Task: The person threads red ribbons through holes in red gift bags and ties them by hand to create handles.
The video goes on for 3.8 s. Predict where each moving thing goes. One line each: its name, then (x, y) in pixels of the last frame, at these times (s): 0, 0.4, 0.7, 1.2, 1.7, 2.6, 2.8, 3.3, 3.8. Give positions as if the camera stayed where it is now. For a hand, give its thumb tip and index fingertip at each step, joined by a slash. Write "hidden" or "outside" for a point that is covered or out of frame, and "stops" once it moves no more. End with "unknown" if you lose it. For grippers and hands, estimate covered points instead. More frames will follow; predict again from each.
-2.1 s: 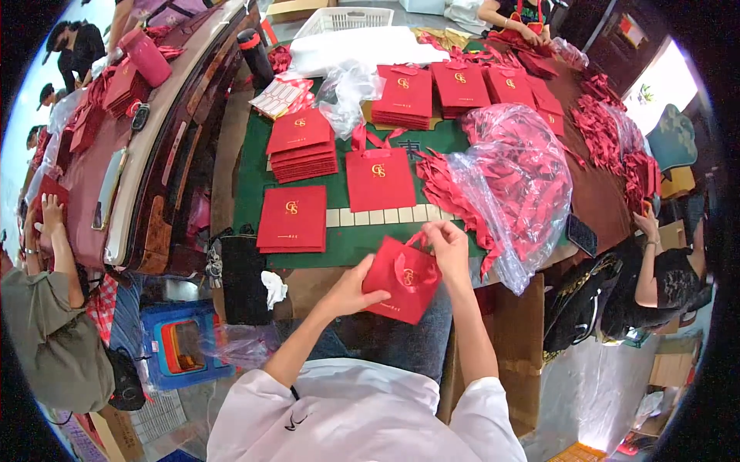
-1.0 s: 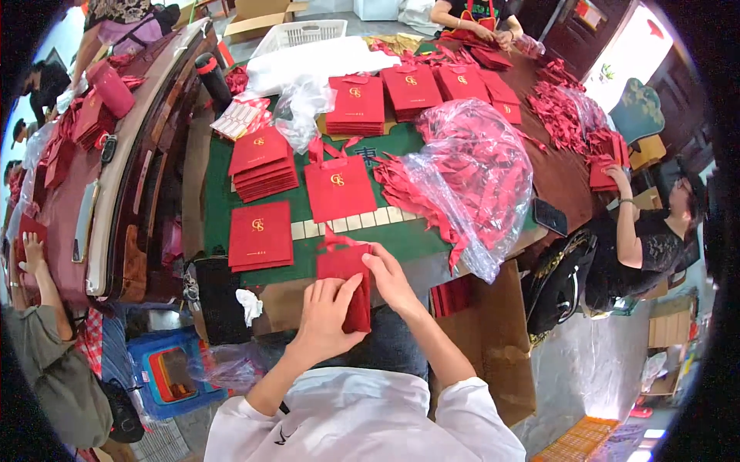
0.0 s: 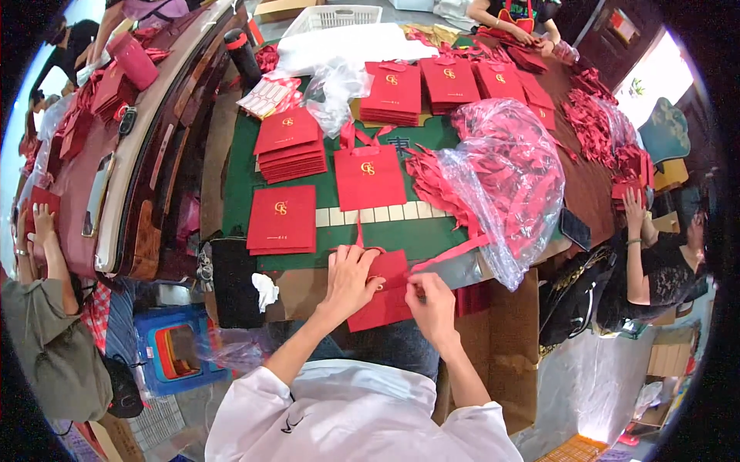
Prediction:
red ribbon: (449, 254) (449, 251) (442, 246) (440, 247) (446, 241) (430, 283) (408, 277) (415, 292) (401, 282)
left hand: (381, 280)/(378, 252) (377, 279)/(381, 257) (379, 280)/(384, 259) (382, 281)/(390, 267) (381, 285)/(388, 275) (393, 288)/(391, 279) (384, 272)/(380, 263) (389, 265)/(387, 256) (382, 307)/(387, 308)
right hand: (414, 286)/(416, 279) (403, 281)/(402, 274) (400, 276)/(401, 269) (399, 275)/(406, 274) (393, 280)/(402, 273) (405, 246)/(406, 248) (413, 266)/(415, 263) (404, 261)/(398, 261) (418, 240)/(410, 246)

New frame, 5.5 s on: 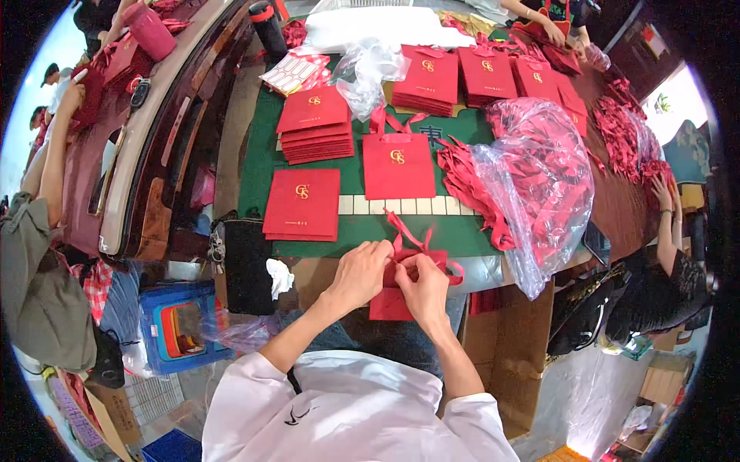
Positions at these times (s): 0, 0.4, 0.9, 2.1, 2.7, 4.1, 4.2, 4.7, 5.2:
red gift bag with gold logo: (405, 286) (413, 287) (402, 294) (411, 292) (409, 290) (401, 294) (400, 297) (402, 147) (393, 159)
red ribbon: (451, 271) (451, 269) (419, 277) (429, 291) (424, 294) (434, 253) (431, 256) (417, 101) (409, 135)
left hand: (387, 261)/(386, 255) (388, 264)/(388, 259) (395, 275)/(387, 265) (392, 252)/(387, 245) (405, 249)/(400, 246) (384, 308)/(380, 266) (381, 307)/(378, 266) (385, 157)/(367, 126) (376, 168)/(352, 146)
right hand: (402, 267)/(407, 266) (399, 269)/(405, 269) (412, 257)/(412, 251) (441, 225)/(446, 229) (421, 244)/(419, 241) (445, 205)/(442, 207) (444, 207)/(441, 208) (448, 242)/(450, 236) (449, 244)/(450, 237)

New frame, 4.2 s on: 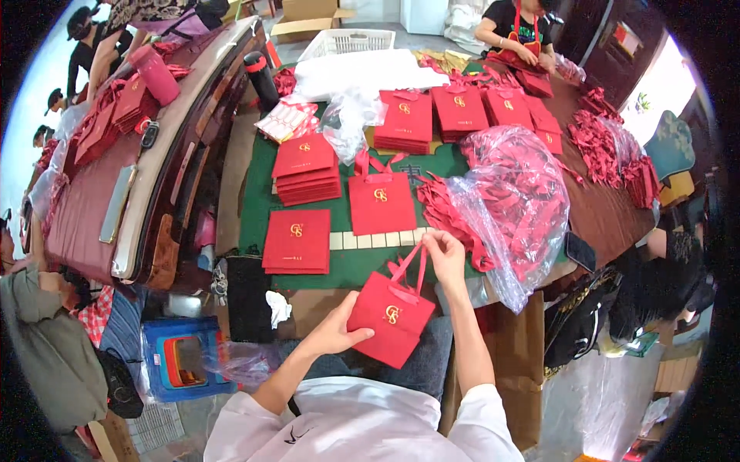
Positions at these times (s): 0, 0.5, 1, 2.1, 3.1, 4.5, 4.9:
red gift bag with gold logo: (390, 320) (382, 185) (377, 197) (388, 202) stops
red gift bag with gold logo: (297, 239) (297, 239) (297, 239) (367, 303) (382, 309) (391, 312) (391, 317)
red ribbon: (410, 277) (384, 147) (384, 175) stops
red ribbon: hidden hidden hidden (452, 271) (455, 256) (450, 281) (450, 278)
left hand: (373, 331)/(369, 295) (369, 196)/(351, 168) (363, 206)/(340, 187) (385, 340)/(389, 319) (391, 302)/(384, 273) (396, 304)/(400, 296) (390, 306)/(395, 298)
right hand: (426, 237)/(424, 238) (433, 269)/(434, 263) (434, 270)/(434, 264) (422, 298)/(425, 294) (424, 272)/(421, 265) (406, 307)/(410, 304) (403, 306)/(410, 297)

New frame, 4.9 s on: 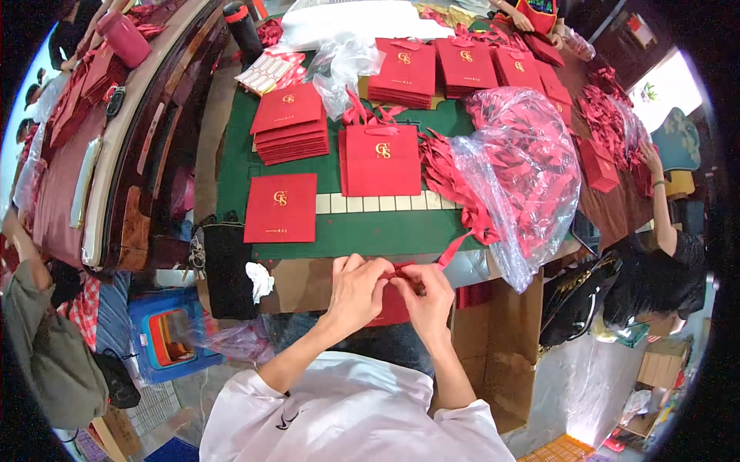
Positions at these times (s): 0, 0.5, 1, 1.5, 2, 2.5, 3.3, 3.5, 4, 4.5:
red gift bag with gold logo: (385, 293) (368, 291) (376, 293) (371, 275) (369, 276) (355, 290) (347, 292) (346, 293) (369, 302) (387, 293)
red ribbon: (451, 251) (456, 246) (431, 278) (416, 251) (423, 237) (391, 280) (390, 318) (391, 320) (396, 309) (414, 266)
left hand: (383, 279)/(390, 271) (386, 280)/(395, 275) (401, 291)/(398, 283) (384, 247)/(376, 238) (386, 248)/(381, 236) (385, 246)/(392, 257) (387, 296)/(388, 288) (387, 301)/(390, 286) (359, 302)/(341, 273) (373, 291)/(358, 277)
right hand: (398, 279)/(407, 270) (405, 270)/(406, 269) (400, 246)/(404, 251) (430, 277)/(428, 277) (454, 236)/(449, 222) (377, 316)/(387, 309) (391, 296)/(397, 283) (396, 295)/(401, 288) (410, 293)/(408, 286) (400, 276)/(400, 269)

